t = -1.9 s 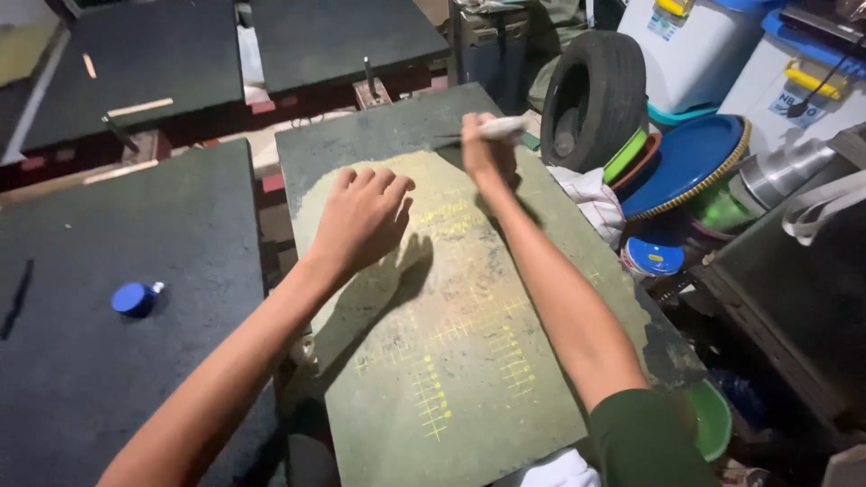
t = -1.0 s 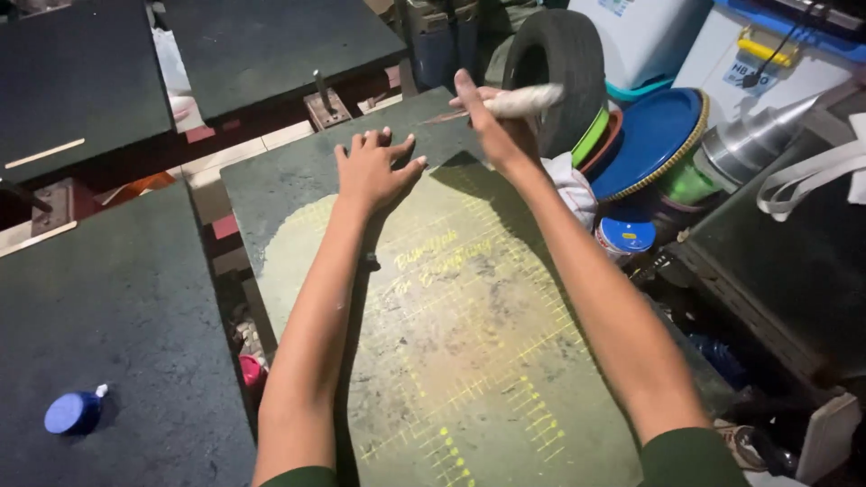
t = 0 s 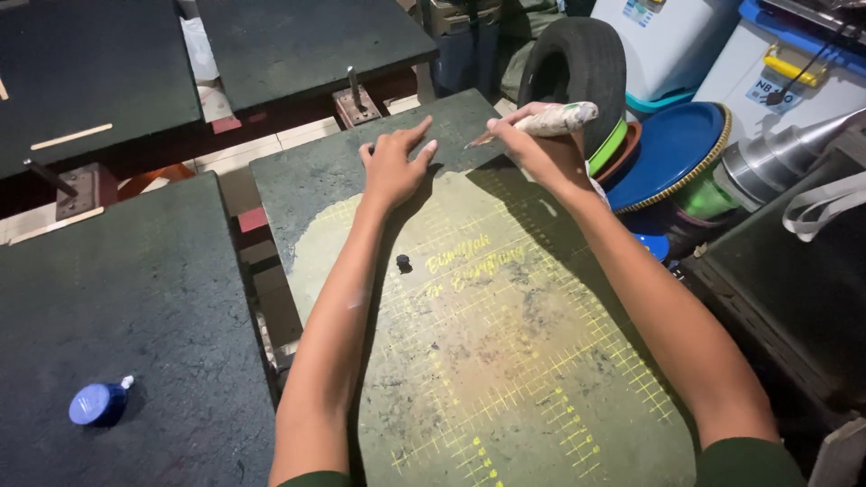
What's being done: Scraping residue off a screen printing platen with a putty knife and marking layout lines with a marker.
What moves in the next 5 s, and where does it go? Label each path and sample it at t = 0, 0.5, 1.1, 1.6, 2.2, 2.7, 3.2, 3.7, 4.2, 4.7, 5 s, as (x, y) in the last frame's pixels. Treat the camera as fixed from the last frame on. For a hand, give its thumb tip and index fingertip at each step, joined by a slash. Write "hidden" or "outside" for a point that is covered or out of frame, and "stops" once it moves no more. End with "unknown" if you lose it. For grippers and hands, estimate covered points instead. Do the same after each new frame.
putty knife with a whitish handle: (530, 124) (613, 67) (640, 61) (677, 44) (679, 40) (696, 37) (702, 33) (696, 34) (713, 28) (706, 32) (699, 33)
left hand: (434, 146)/(434, 127) (444, 174)/(441, 171) (434, 195)/(425, 167) (442, 176)/(425, 165) (440, 172)/(447, 169) (433, 170)/(427, 171) (440, 170)/(429, 175) (446, 167)/(434, 174) (433, 163)/(423, 173) (443, 169)/(435, 168) (437, 180)/(435, 169)
right hand: (483, 123)/(492, 121) (560, 52)/(566, 65) (583, 36)/(584, 54) (615, 18)/(615, 33) (618, 15)/(615, 27) (634, 9)/(645, 34) (637, 2)/(642, 30) (635, 5)/(638, 29) outside/(649, 16) (646, 7)/(641, 24) (637, 7)/(627, 20)

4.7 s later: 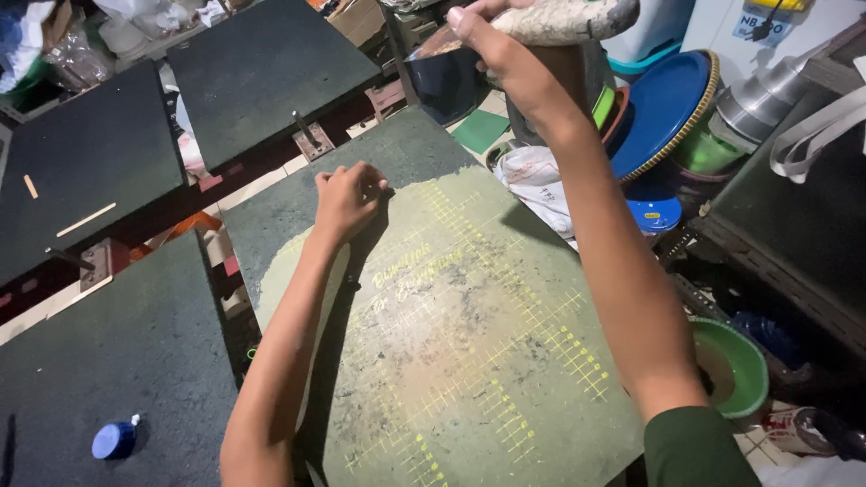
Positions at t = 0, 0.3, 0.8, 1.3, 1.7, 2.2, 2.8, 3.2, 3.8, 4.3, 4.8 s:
putty knife with a whitish handle: (522, 28) (520, 29) (517, 33) (520, 31) (475, 67) (402, 160) (474, 152) (475, 147) (506, 132) (501, 135) (496, 137)
left hand: (385, 184)/(380, 185) (381, 195)/(376, 186) (380, 189)/(371, 143) (380, 189)/(373, 148) (344, 182)/(338, 164) (353, 189)/(351, 181) (383, 182)/(385, 165) (399, 181)/(387, 164) (436, 153)/(432, 131) (428, 146)/(426, 132) (406, 149)/(402, 125)
right hand: (456, 22)/(467, 34) (451, 23)/(457, 32) (449, 24)/(458, 35) (453, 25)/(461, 39) (414, 79)/(430, 78) (359, 167)/(414, 177) (437, 139)/(462, 136) (448, 126)/(465, 132) (481, 110)/(494, 128) (475, 112)/(489, 127) (472, 118)/(486, 131)

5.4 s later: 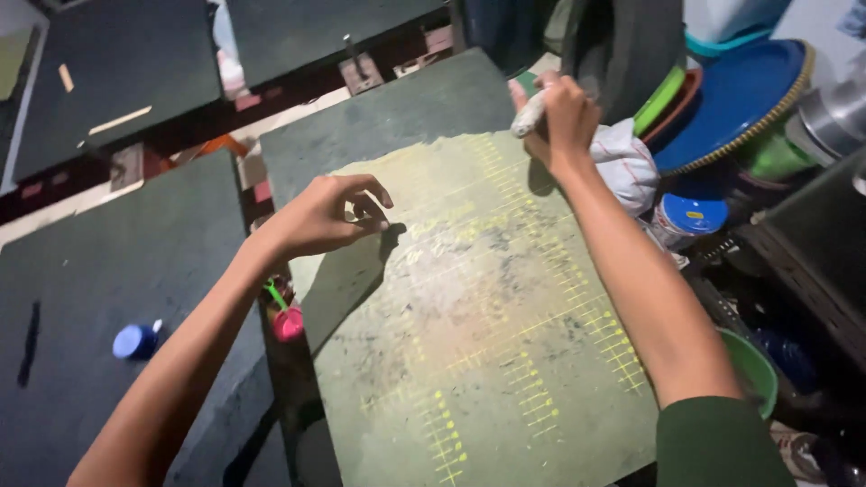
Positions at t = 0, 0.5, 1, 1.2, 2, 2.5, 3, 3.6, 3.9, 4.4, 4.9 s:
small black lump of residue: (396, 229) (396, 229) (394, 215) (392, 213) (394, 213) (394, 213) (393, 213) (394, 214) (392, 213) (399, 206) (396, 196)
left hand: (383, 227)/(388, 213) (384, 230)/(386, 214) (386, 219)/(385, 210) (389, 218)/(390, 199) (390, 221)/(387, 212) (391, 220)/(390, 213) (385, 233)/(389, 215) (390, 251)/(389, 216) (380, 228)/(388, 214) (389, 209)/(387, 189) (385, 211)/(398, 194)

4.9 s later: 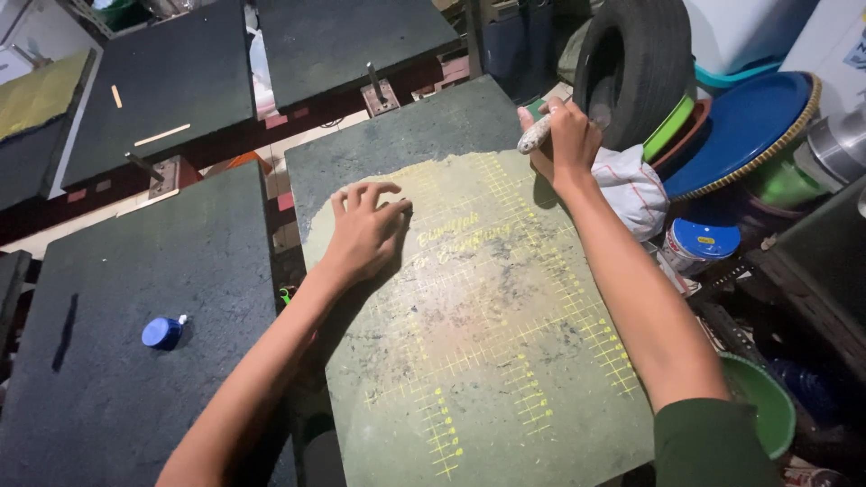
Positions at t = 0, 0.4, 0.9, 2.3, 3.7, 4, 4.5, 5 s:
putty knife with a whitish handle: (541, 127) (549, 123) (532, 138) (483, 165) (484, 168) (483, 167) (482, 168) (501, 146)
small black lump of residue: (407, 208) hidden hidden (408, 215) (400, 212) (393, 205) (382, 193) (387, 203)
left hand: (396, 222)/(409, 206) (428, 232)/(422, 190) (435, 244)/(423, 204) (402, 227)/(407, 215) (401, 225)/(400, 211) (405, 219)/(389, 203) (398, 208)/(371, 188) (400, 214)/(389, 200)
right hand: (518, 114)/(543, 113) (530, 98)/(549, 96) (505, 107)/(515, 107) (455, 147)/(474, 145) (457, 151)/(474, 150) (456, 152)/(474, 151) (453, 154)/(473, 151) (470, 149)/(469, 148)

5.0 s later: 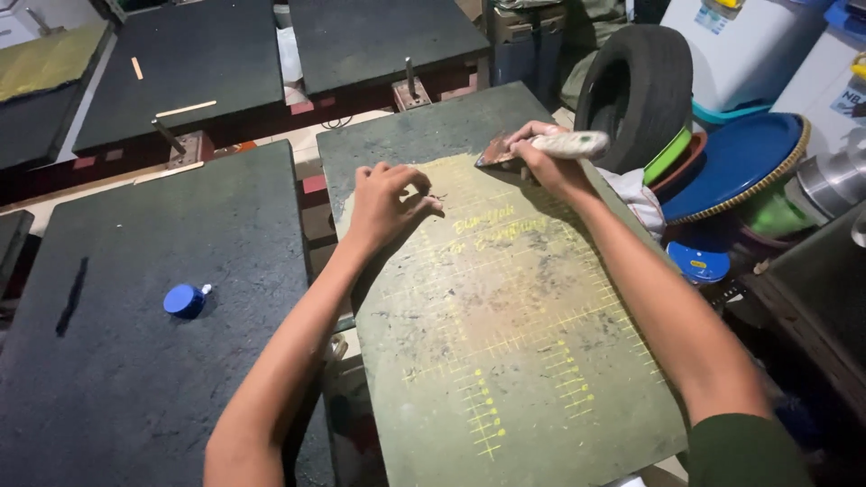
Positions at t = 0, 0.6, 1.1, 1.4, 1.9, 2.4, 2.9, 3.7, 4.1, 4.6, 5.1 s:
putty knife with a whitish handle: (541, 146) (521, 152) (546, 138) (548, 138) (553, 136) (554, 138) (560, 138) (563, 138) (564, 136) (564, 137) (552, 137)
left hand: (436, 204)/(427, 189) (438, 197)/(439, 166) (437, 203)/(451, 170) (422, 196)/(455, 170) (437, 193)/(461, 170) (435, 195)/(450, 149) (434, 194)/(442, 170) (427, 196)/(430, 184) (414, 186)/(412, 176) (444, 202)/(439, 195) (444, 189)/(438, 196)
right hand: (511, 146)/(508, 145) (493, 160)/(483, 161) (526, 139)/(512, 131) (526, 136)/(513, 128) (530, 131)/(517, 125) (529, 127)/(510, 123) (530, 124)/(511, 122) (530, 120)/(511, 124) (530, 121)/(511, 125) (528, 121)/(509, 124) (522, 119)/(513, 124)

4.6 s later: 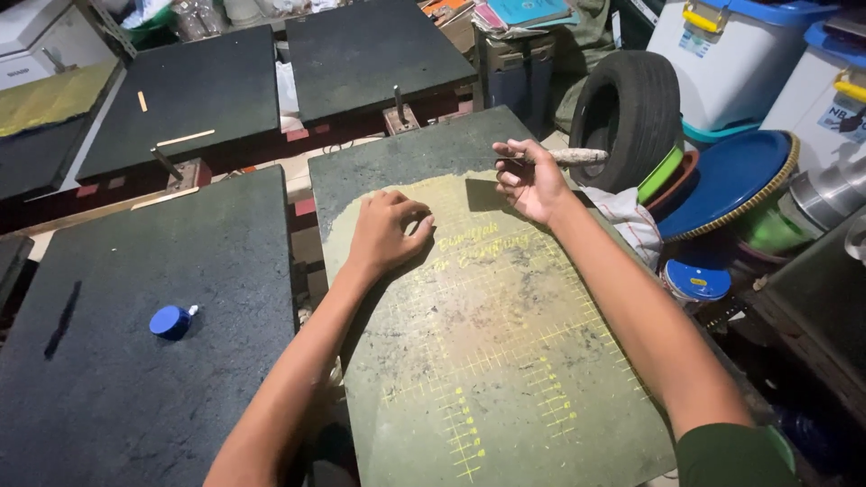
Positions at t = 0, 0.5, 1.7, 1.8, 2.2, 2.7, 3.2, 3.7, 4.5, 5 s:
putty knife with a whitish handle: (547, 157) (537, 158) (537, 77) (509, 86) (466, 123) (459, 87) (422, 130) (383, 175) (395, 199) (394, 209)
left hand: (432, 222)/(428, 215) (431, 209)/(427, 216) (443, 226)/(433, 228) (443, 226)/(429, 228) (432, 223)/(408, 241) (411, 190)/(408, 208) (322, 214)/(325, 197) (335, 217)/(338, 209) (339, 220)/(349, 206) (341, 226)/(352, 209)
right hand: (512, 143)/(494, 146) (507, 141)/(498, 146) (490, 48)/(505, 94) (477, 74)/(494, 109) (435, 110)/(443, 130) (426, 54)/(444, 95) (389, 109)/(433, 143) (352, 159)/(381, 181) (360, 194)/(379, 202) (369, 203)/(388, 206)

